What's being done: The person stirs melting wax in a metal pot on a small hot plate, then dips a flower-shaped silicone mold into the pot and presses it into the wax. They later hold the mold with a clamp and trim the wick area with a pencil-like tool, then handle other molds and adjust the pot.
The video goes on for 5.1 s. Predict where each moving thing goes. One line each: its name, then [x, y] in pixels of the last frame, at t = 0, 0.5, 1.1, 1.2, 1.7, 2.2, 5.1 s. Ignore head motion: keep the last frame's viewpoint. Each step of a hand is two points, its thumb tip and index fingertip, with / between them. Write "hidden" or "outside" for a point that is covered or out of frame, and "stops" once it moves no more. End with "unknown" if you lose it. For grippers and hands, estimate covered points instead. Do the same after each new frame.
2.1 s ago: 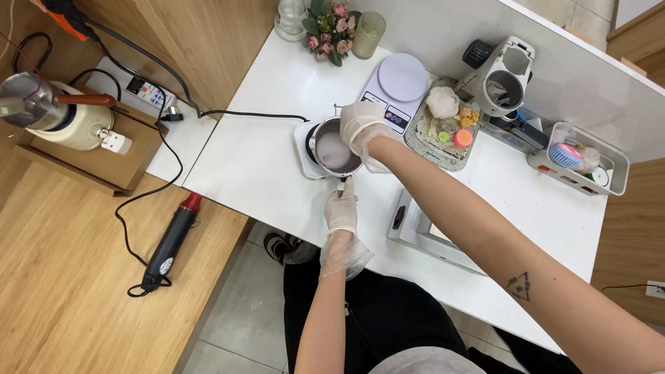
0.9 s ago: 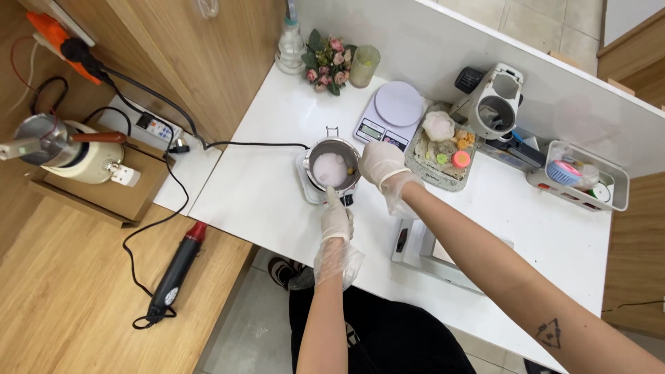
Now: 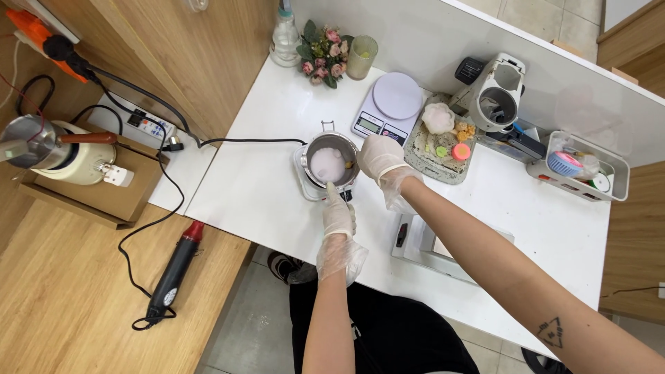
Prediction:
right hand: [360, 153]/[368, 156] [358, 153]/[365, 158] [354, 157]/[365, 163] [357, 158]/[367, 162] [367, 156]/[371, 157] [352, 163]/[351, 159] [460, 199]/[459, 203]

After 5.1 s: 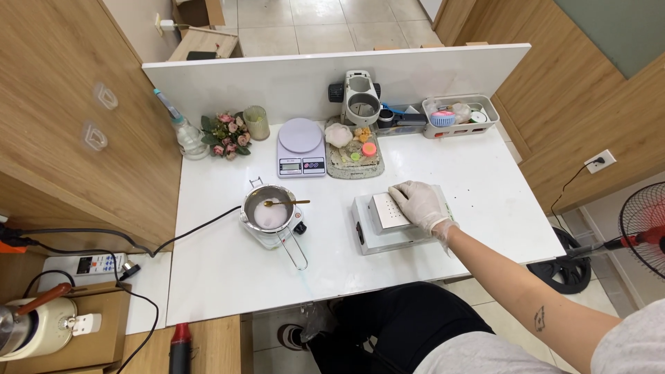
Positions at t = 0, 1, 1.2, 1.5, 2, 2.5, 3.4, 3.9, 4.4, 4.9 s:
right hand: [390, 190]/[394, 193] [333, 225]/[331, 219] [319, 277]/[317, 272] [335, 229]/[328, 223] [344, 353]/[337, 358] [330, 251]/[323, 246] [313, 344]/[306, 349] outside [288, 331]/[282, 324] [329, 235]/[325, 236]

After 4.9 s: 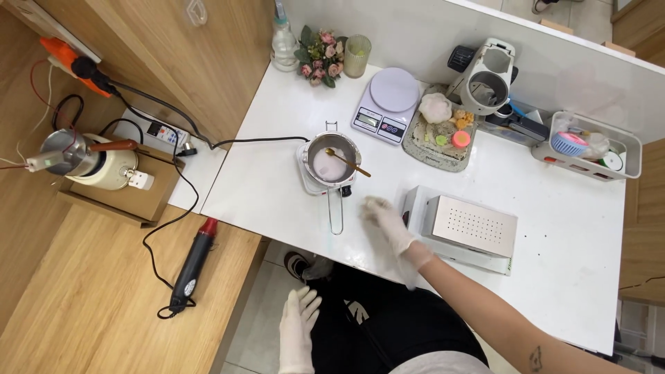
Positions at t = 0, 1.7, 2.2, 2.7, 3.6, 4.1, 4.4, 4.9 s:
flower-shaped silicone mold with pink wax: [435, 107] [435, 107] [420, 119] [411, 149] [381, 253] [369, 251] [373, 259] [378, 261]
right hand: [369, 203]/[363, 201] [430, 204]/[416, 195] [415, 131]/[436, 101] [411, 155]/[425, 120] [419, 246]/[402, 216] [384, 248]/[390, 237] [401, 243]/[394, 246] [414, 234]/[403, 248]

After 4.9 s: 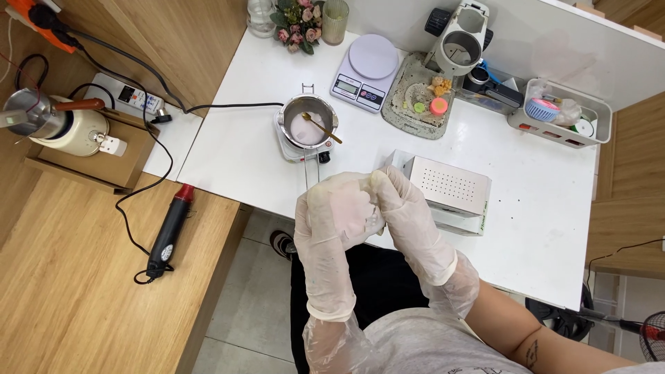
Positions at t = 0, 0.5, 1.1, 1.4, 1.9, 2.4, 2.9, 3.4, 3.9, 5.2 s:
flower-shaped silicone mold with pink wax: [345, 209] [344, 192] [323, 159] [320, 125] [304, 89] [304, 80] [310, 86] [311, 88] [308, 84] [306, 89]
left hand: [317, 193]/[337, 183] [353, 199]/[318, 169] [335, 179]/[321, 149] [333, 170]/[314, 131] [320, 125]/[299, 95] [313, 117]/[302, 81] [307, 111]/[308, 83] [302, 114]/[317, 83] [304, 102]/[311, 79] [328, 118]/[309, 82]
right hand: [377, 177]/[367, 193] [375, 178]/[369, 187] [353, 164]/[348, 173] [344, 142]/[340, 153] [327, 115]/[324, 116] [318, 110]/[316, 105] [318, 116]/[316, 104] [319, 114]/[316, 103] [320, 105]/[314, 96] [318, 108]/[317, 99]

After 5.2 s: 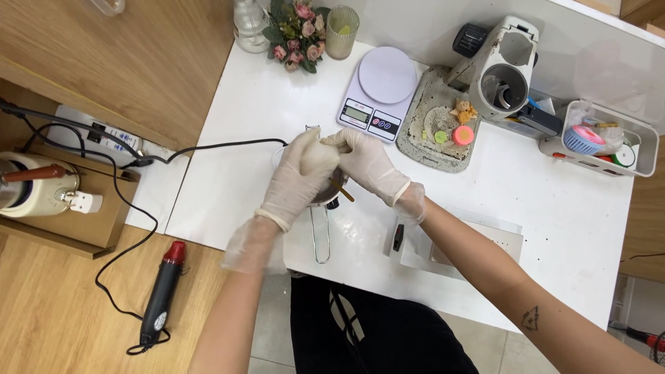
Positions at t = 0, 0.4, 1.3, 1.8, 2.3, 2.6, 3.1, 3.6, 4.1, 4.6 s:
flower-shaped silicone mold with pink wax: [319, 158] [325, 158] [325, 164] [316, 270] [322, 347] [323, 354] [330, 360] [336, 346] [334, 361] [334, 368]
left hand: [343, 179]/[319, 129] [345, 178]/[319, 135] [353, 186]/[320, 138] [290, 274]/[301, 237] [271, 355]/[297, 315] [262, 365]/[296, 339] [265, 367]/[298, 347] [272, 370]/[307, 345] [273, 357]/[306, 336] [272, 353]/[306, 331]
right hand: [329, 156]/[327, 144] [327, 160]/[325, 145] [341, 161]/[333, 138] [366, 228]/[344, 217] [331, 315]/[319, 303] [342, 297]/[333, 304] [351, 300]/[338, 304] [358, 280]/[343, 283] [357, 306]/[323, 317] [356, 323]/[311, 336]

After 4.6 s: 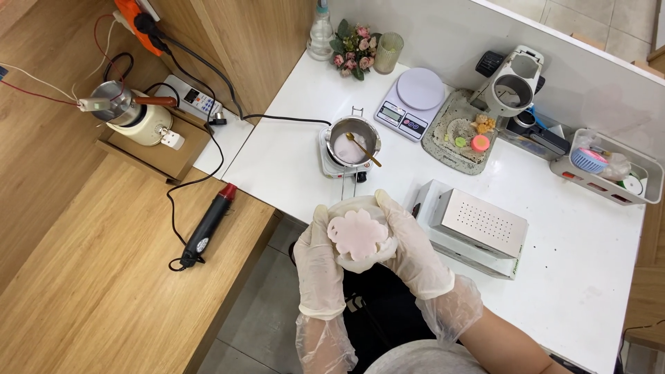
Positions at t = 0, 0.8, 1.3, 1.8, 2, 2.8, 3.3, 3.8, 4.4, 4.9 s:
flower-shaped silicone mold with pink wax: [359, 234] [366, 220] [356, 185] [358, 142] [359, 136] [361, 144] [365, 151] [362, 149] [363, 142] [352, 141]
left hand: [317, 211]/[341, 210] [327, 200]/[350, 195] [345, 181]/[339, 168] [339, 127]/[351, 135] [338, 115]/[354, 122] [339, 129]/[353, 132] [346, 147]/[355, 144] [343, 141]/[354, 140] [345, 129]/[352, 131] [345, 142]/[349, 132]
right hand: [382, 192]/[346, 207] [393, 186]/[377, 194] [383, 180]/[373, 183] [367, 120]/[370, 129] [368, 113]/[367, 124] [376, 130]/[369, 134] [377, 134]/[369, 138] [372, 135]/[365, 138] [373, 127]/[366, 130] [363, 129]/[357, 126]

